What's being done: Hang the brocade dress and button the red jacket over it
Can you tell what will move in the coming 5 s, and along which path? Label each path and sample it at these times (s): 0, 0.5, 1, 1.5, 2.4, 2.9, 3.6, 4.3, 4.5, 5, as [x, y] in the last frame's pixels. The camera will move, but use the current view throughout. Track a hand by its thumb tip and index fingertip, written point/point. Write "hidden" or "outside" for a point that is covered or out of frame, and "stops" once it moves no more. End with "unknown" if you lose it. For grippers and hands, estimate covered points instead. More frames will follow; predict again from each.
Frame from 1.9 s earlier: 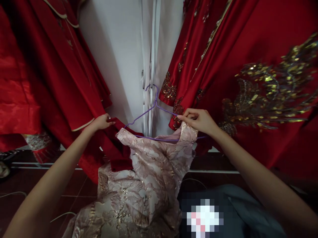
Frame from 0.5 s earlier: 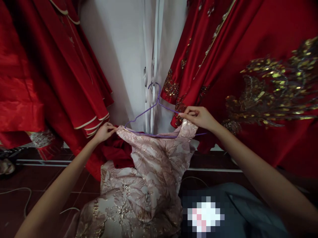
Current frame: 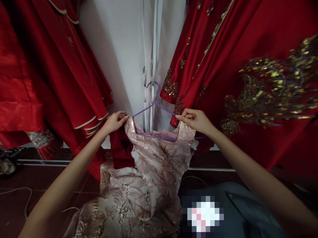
pink brocade dress: [147, 184] [150, 183] [152, 184] [138, 187] stops
short red jacket with jeweled buttons: [119, 151] [123, 140] [130, 143] [129, 137] [141, 131] [141, 131] [157, 131] [153, 135] stops
left hand: [128, 118]/[127, 115] [127, 114]/[125, 120] [138, 113]/[137, 114] [141, 120]/[132, 123] [141, 120]/[137, 125] [139, 122]/[139, 126] [145, 125]/[143, 124] [150, 139]/[151, 134] [149, 141]/[148, 137] [151, 142]/[152, 139]
right hand: [178, 118]/[183, 121] [176, 119]/[183, 123] [175, 117]/[181, 122] [154, 127]/[149, 126] [200, 117]/[196, 114] [195, 125]/[200, 121] [151, 131]/[154, 131] [155, 135]/[157, 133] [157, 137]/[156, 133] [154, 137]/[153, 133]

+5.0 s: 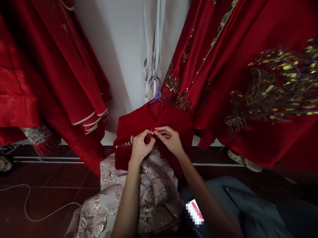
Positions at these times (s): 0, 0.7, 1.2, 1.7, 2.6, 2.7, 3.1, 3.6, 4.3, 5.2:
short red jacket with jeweled buttons: [155, 132] [155, 132] [155, 135] [155, 135] [154, 137] [154, 137] [154, 136] [154, 136] [154, 137] [153, 140]
left hand: [153, 138]/[155, 136] [155, 137]/[157, 137] [155, 143]/[157, 138] [142, 139]/[161, 145] [136, 145]/[133, 140] [137, 146]/[133, 141] [138, 143]/[136, 139] [138, 143]/[137, 140] [130, 156]/[129, 145] [143, 162]/[143, 153]
right hand: [156, 134]/[155, 130] [157, 135]/[155, 128] [172, 153]/[173, 144] [157, 166]/[153, 144] [151, 151]/[154, 148] [150, 151]/[152, 148] [141, 141]/[142, 139] [142, 140]/[143, 138] [156, 152]/[154, 153] [164, 153]/[167, 149]

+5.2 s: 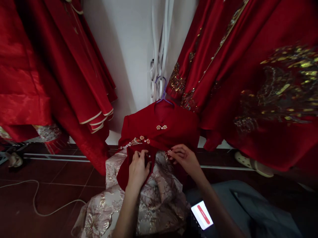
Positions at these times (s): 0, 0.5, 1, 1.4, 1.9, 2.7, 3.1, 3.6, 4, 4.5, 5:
left hand: [148, 162]/[149, 153] [145, 159]/[146, 156] [146, 161]/[146, 158] [145, 162]/[147, 157] [148, 161]/[150, 157] [150, 161]/[152, 158] [151, 160]/[150, 158] [151, 161]/[150, 158] [152, 161]/[151, 160] [152, 161]/[152, 160] [149, 149]/[149, 148]
right hand: [171, 153]/[173, 150] [150, 155]/[152, 150] [152, 158]/[155, 155] [153, 158]/[155, 156] [156, 158]/[157, 156] [154, 157]/[153, 155] [157, 157]/[156, 155] [157, 158]/[157, 156] [157, 158]/[157, 156] [158, 158]/[157, 155] [160, 162]/[161, 158]

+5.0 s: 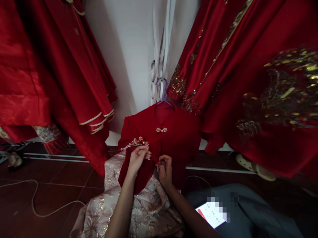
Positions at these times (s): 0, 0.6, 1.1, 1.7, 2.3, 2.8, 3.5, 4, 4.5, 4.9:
pink brocade dress: [146, 197] [146, 197] [146, 197] [146, 197] [146, 197] [146, 197] [146, 197] [146, 197] [154, 183] [155, 184]
short red jacket with jeweled buttons: [159, 141] [159, 142] [159, 141] [160, 142] [161, 143] [161, 142] [159, 131] [136, 147] [126, 162] [126, 162]
left hand: [149, 150]/[149, 149] [143, 143]/[142, 142] [143, 143]/[143, 141] [164, 132]/[163, 129] [163, 129]/[164, 129] [164, 129]/[165, 130] [128, 122]/[128, 111] [124, 124]/[126, 124] [134, 127]/[130, 118] [131, 120]/[129, 126]
right hand: [160, 164]/[161, 160] [159, 164]/[160, 160] [159, 164]/[160, 159] [161, 163]/[160, 159] [162, 164]/[160, 161] [161, 164]/[159, 161] [167, 119]/[180, 116] [189, 119]/[196, 127] [194, 120]/[190, 119] [204, 118]/[201, 117]

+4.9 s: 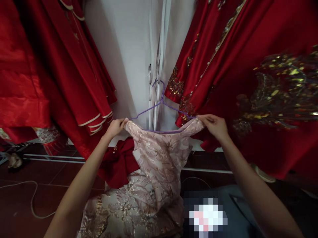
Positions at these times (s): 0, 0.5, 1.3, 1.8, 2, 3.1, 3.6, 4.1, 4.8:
pink brocade dress: [150, 184] [152, 187] [154, 187] [155, 187] [155, 187] [152, 186] [152, 185] [155, 188] [151, 190]
short red jacket with jeweled buttons: [120, 162] [120, 162] [120, 162] [120, 162] [120, 162] [120, 162] [120, 162] [118, 161] [134, 151]
left hand: [129, 122]/[127, 127] [153, 138]/[152, 138] [158, 146]/[160, 143] [157, 146]/[158, 143] [159, 148]/[160, 144] [129, 129]/[129, 130] [136, 117]/[137, 117] [119, 144]/[117, 145] [147, 109]/[145, 108]
right hand: [199, 119]/[197, 118] [196, 139]/[193, 137] [213, 121]/[211, 120] [222, 125]/[221, 123] [220, 123]/[218, 121] [197, 113]/[195, 111] [196, 115]/[194, 114] [196, 115]/[194, 114] [187, 120]/[189, 124]

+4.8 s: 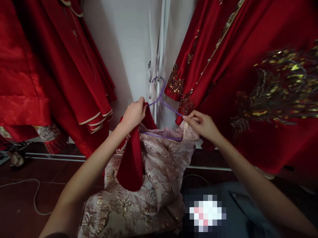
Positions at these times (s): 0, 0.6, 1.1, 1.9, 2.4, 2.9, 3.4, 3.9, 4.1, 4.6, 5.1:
short red jacket with jeweled buttons: [133, 147] [131, 148] [135, 144] [143, 135] [149, 134] [150, 130] [152, 134] [153, 135] stops
left hand: [146, 107]/[145, 106] [137, 111]/[140, 114] [137, 113]/[137, 116] [142, 117]/[140, 118] [145, 118]/[143, 119] [139, 124]/[137, 122] [153, 137]/[153, 129] [152, 135]/[149, 133] [152, 137]/[151, 136] [153, 137]/[152, 138] [155, 137]/[153, 138]
right hand: [186, 117]/[188, 121] [160, 129]/[156, 131] [159, 132]/[158, 130] [209, 114]/[206, 114] [175, 120]/[175, 124] [167, 124]/[172, 122] [156, 134]/[158, 130] [156, 135]/[156, 131] [157, 135]/[155, 131] [157, 134]/[155, 129] [157, 136]/[156, 128]

